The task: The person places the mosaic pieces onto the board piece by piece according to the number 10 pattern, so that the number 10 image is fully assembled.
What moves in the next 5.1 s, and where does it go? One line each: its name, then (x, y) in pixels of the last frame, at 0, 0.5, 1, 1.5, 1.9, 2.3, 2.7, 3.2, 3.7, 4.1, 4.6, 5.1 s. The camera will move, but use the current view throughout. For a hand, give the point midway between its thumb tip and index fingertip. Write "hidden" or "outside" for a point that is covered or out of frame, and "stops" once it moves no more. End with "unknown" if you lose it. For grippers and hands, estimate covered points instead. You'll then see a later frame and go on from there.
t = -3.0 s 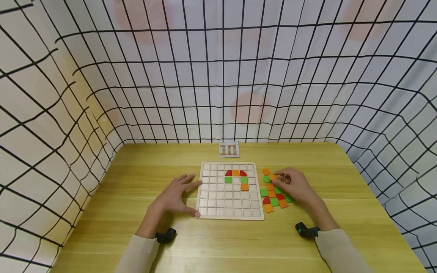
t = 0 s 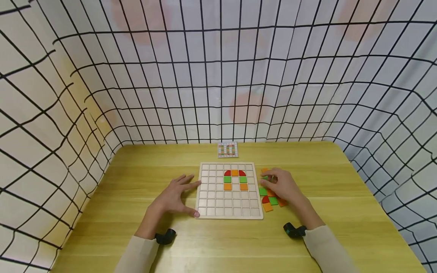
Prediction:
green square tile: (266, 178) (271, 178) (274, 176) (274, 177) (268, 179) (255, 187) (248, 193) stops
right hand: (263, 179) (276, 178) (277, 177) (277, 178) (271, 180) (257, 188) (251, 194) (248, 194) (249, 193) (259, 188) (278, 187) (281, 184)

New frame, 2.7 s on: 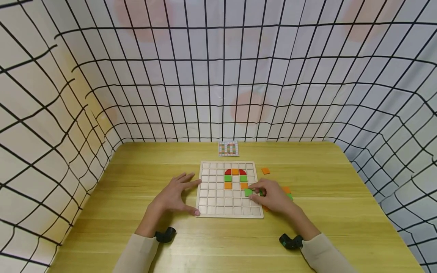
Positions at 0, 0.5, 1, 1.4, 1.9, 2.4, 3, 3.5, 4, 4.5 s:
green square tile: (278, 188) (278, 188) (278, 188) (278, 188) (278, 188) (277, 184) (277, 185) (277, 184) (263, 183) (243, 186)
right hand: (251, 193) (248, 194) (249, 192) (260, 188) (278, 187) (281, 184) (281, 185) (279, 185) (265, 184) (246, 187)

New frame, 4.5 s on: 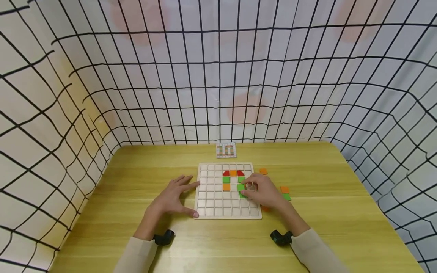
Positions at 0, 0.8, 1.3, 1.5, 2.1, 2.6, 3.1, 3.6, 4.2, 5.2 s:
green square tile: (241, 187) (227, 193) stops
right hand: (244, 188) (230, 194) (229, 195) (231, 193) (258, 187) (275, 192) (279, 190) (279, 192) (278, 192) (276, 190)

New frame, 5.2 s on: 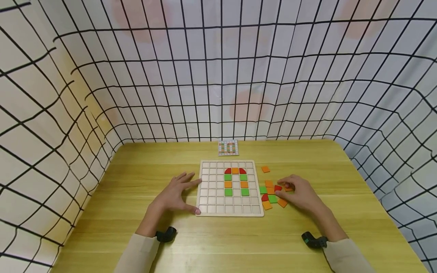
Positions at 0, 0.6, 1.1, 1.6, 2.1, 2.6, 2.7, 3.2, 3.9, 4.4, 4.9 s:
red quarter-circle tile: (278, 188) (278, 188) (271, 188) (256, 195) (247, 200) stops
right hand: (278, 188) (278, 190) (271, 190) (257, 197) (247, 201) (247, 202) (247, 201) (259, 192) (291, 186) stops

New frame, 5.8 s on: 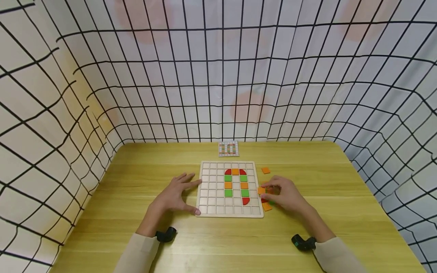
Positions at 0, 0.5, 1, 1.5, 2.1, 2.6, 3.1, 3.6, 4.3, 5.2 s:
orange square tile: (262, 190) (243, 197) (238, 201) stops
red quarter-circle tile: (264, 200) hidden hidden hidden hidden (269, 199) (272, 197) (274, 198) (262, 196) (232, 200)
right hand: (263, 191) (244, 198) (239, 201) (242, 198) (262, 195) (271, 198) (275, 199) (276, 200) (266, 198) (236, 202)

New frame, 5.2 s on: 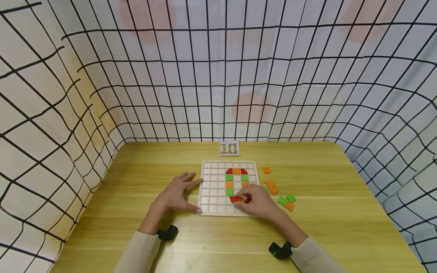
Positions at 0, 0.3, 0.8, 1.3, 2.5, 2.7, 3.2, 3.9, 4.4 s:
orange square tile: (274, 190) (274, 190) (274, 190) (274, 190) (274, 190) (274, 190) (274, 190) (273, 184) (250, 175)
right hand: (238, 201) (235, 201) (234, 200) (246, 193) (282, 192) (282, 191) (279, 192) (277, 185) (253, 176)

